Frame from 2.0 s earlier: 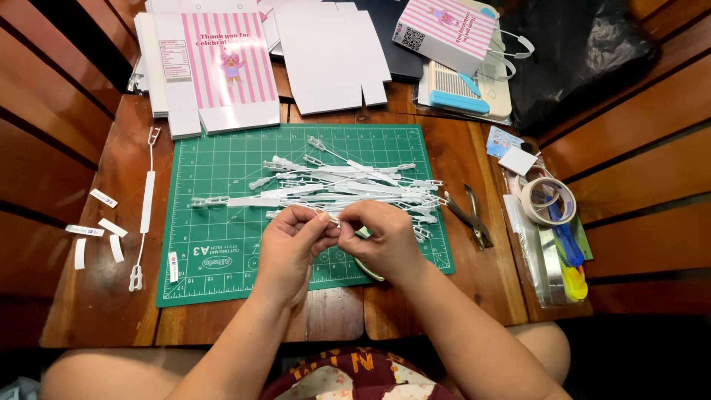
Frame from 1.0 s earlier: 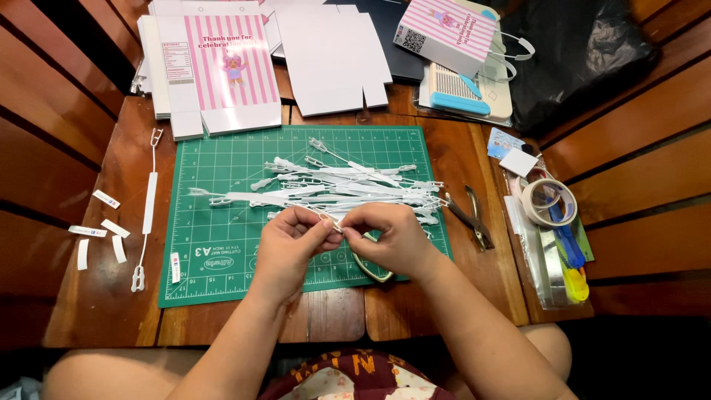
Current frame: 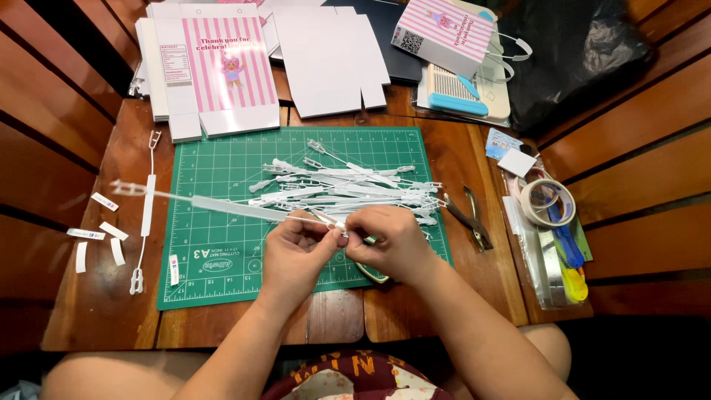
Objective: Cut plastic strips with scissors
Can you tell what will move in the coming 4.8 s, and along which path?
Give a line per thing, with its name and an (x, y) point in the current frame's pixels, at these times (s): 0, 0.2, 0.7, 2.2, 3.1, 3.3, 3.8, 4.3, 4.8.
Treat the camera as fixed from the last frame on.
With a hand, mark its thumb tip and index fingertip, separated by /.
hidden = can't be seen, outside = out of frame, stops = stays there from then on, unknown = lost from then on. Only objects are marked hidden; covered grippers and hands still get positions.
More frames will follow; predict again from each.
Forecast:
white plastic handle strip: (237, 208) (240, 209) (223, 198) (216, 174) (299, 262) (308, 265) (231, 196) (227, 194) (230, 215)
left hand: (339, 229)/(328, 231) (342, 229)/(331, 229) (327, 228)/(321, 221) (325, 228)/(327, 217) (337, 231)/(345, 231) (336, 231)/(346, 229) (325, 216)/(323, 211) stops
right hand: (347, 230)/(344, 232) (347, 231)/(345, 231) (340, 229)/(335, 220) (337, 229)/(342, 228) (345, 224)/(350, 225) (345, 226)/(349, 228) (344, 214)/(344, 201) stops

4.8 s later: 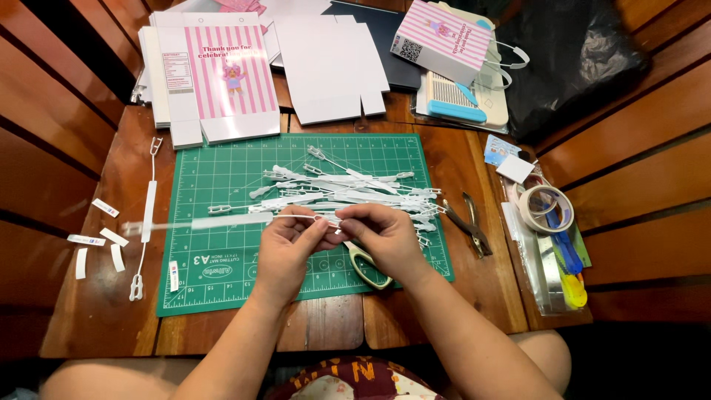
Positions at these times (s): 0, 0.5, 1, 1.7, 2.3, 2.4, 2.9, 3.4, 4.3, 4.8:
white plastic handle strip: (230, 221) (141, 176) (126, 192) (156, 204) stops
white plastic handle strip: hidden hidden hidden hidden (286, 207) (282, 207) (269, 215) (281, 169) (253, 174) (209, 159)
left hand: (324, 220)/(321, 220) (252, 221)/(243, 225) (147, 274)/(138, 280) (349, 196)/(343, 188) (355, 189)/(356, 173) (353, 185)/(353, 172) (339, 166)/(347, 163) (211, 88)/(221, 80) (326, 199)/(324, 193) (285, 200)/(293, 196)
right hand: (343, 222)/(339, 210) (362, 227)/(357, 219) (369, 259)/(368, 242) (365, 265)/(358, 233) (365, 264)/(360, 239) (365, 264)/(360, 239) (364, 263)/(359, 237) (339, 226)/(336, 196) (336, 218)/(334, 193) (350, 215)/(351, 191)

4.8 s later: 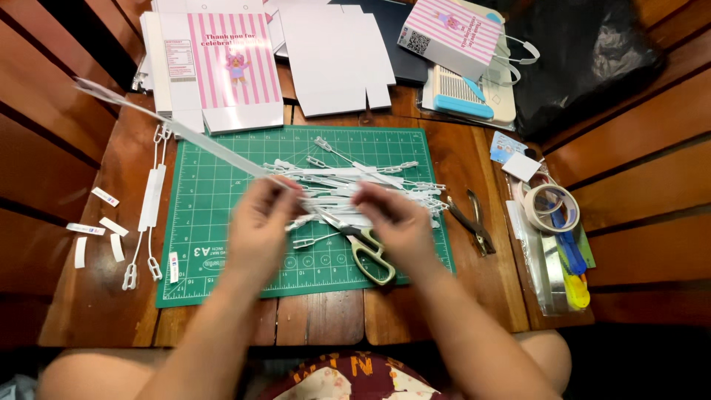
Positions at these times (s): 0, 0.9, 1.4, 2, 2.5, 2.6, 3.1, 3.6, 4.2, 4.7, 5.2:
white plastic handle strip: (217, 149) (152, 210) stops
white plastic handle strip: hidden (348, 172) (338, 162) (329, 182) (328, 181) (327, 182) (234, 187) (218, 207) (230, 213) stops
green-handled scissors: (364, 243) (364, 243) (364, 243) (364, 243) (364, 243) (364, 243) (357, 236) (369, 231) (371, 203) stops
left hand: (292, 194)/(299, 189) (126, 265)/(124, 255) (252, 182)/(242, 161) (267, 146)/(249, 145) (269, 146)/(240, 148) (270, 147)/(242, 148) (213, 109)/(205, 106) (294, 157)/(293, 148) (303, 183)/(305, 172) stops
right hand: (356, 210)/(358, 185) (349, 174)/(347, 170) (360, 169)/(356, 161) (360, 193)/(355, 188) (360, 195)/(355, 191) (358, 196)/(353, 193) (369, 263)/(367, 238) (383, 253)/(376, 221) (385, 219)/(372, 188) (383, 219)/(371, 190) (380, 220)/(364, 193)

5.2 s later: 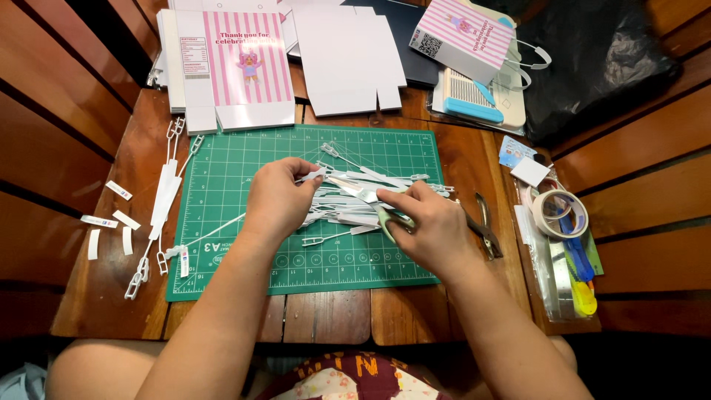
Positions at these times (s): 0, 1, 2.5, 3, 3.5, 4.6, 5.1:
white plastic handle strip: (247, 213) (298, 172) (264, 182) (267, 172) (250, 172) (213, 181) (232, 197)
green-handled scissors: (380, 204) (369, 201) (370, 204) (368, 203) (369, 203) (376, 207) (373, 218)
left hand: (316, 181)/(318, 172) (200, 93)/(215, 81) (154, 143)/(163, 125) (303, 177)/(306, 160) (332, 188)/(336, 185) (297, 173)/(298, 176) (305, 177)/(305, 178)
right hand: (391, 221)/(376, 194) (366, 217)/(371, 188) (376, 218)/(367, 204) (377, 201)/(370, 195) (365, 209)/(364, 209) (384, 228)/(381, 196) (375, 238)/(372, 204)

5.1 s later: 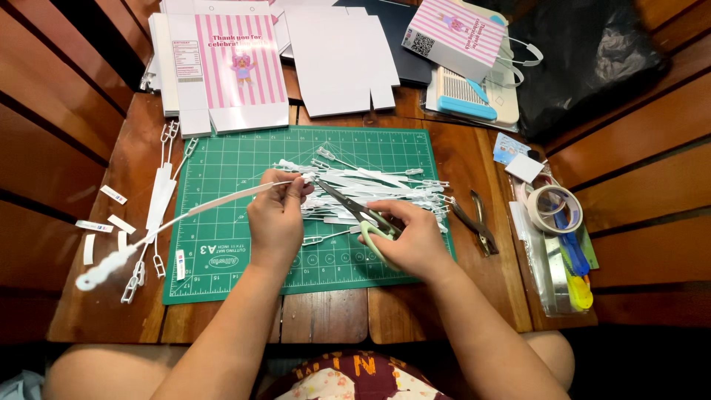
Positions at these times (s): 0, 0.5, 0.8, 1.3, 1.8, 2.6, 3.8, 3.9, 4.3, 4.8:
white plastic handle strip: (226, 200) (231, 202) (229, 209) (226, 220) (210, 205) (219, 210) (214, 205) stops
right hand: (369, 238)/(366, 204) (367, 235)/(363, 200) (366, 233)/(360, 201) (361, 232)/(356, 201) (371, 231)/(364, 201) (363, 234)/(356, 201) (358, 236)/(354, 206) stops

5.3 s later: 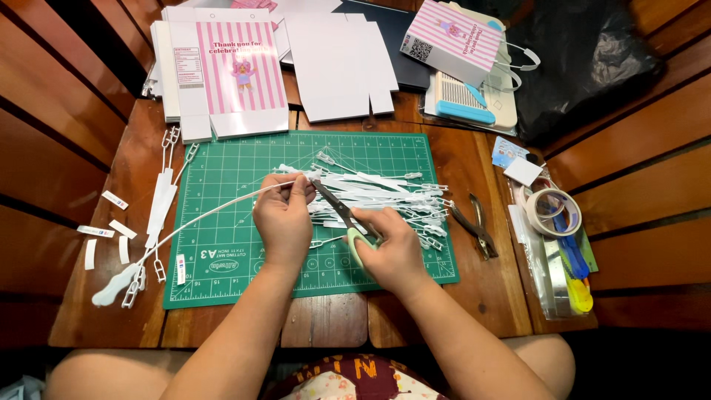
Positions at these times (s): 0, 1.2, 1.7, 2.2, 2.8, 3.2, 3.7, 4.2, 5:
white plastic handle strip: (219, 207) (158, 186) (163, 199) hidden hidden hidden hidden hidden hidden
white plastic handle strip: hidden hidden hidden hidden hidden hidden hidden (368, 221) (334, 159)
green-handled scissors: (352, 223) (383, 229) (378, 229) (377, 221) (382, 221) (415, 223) (444, 230) (448, 232) (442, 227)
left hand: (301, 175)/(302, 177) (151, 224)/(152, 233) (234, 214)/(222, 202) (340, 185)/(337, 199) (323, 182)/(321, 185) (258, 192)/(259, 195) (354, 206)/(359, 207) (402, 236)/(401, 228) (364, 154)/(406, 137)
right hand: (355, 241)/(351, 212) (388, 217)/(364, 227) (383, 217)/(365, 228) (368, 249)/(384, 211) (383, 248)/(390, 213) (402, 251)/(426, 215) (424, 231)/(447, 210) (427, 231)/(449, 210) (423, 229)/(444, 208)

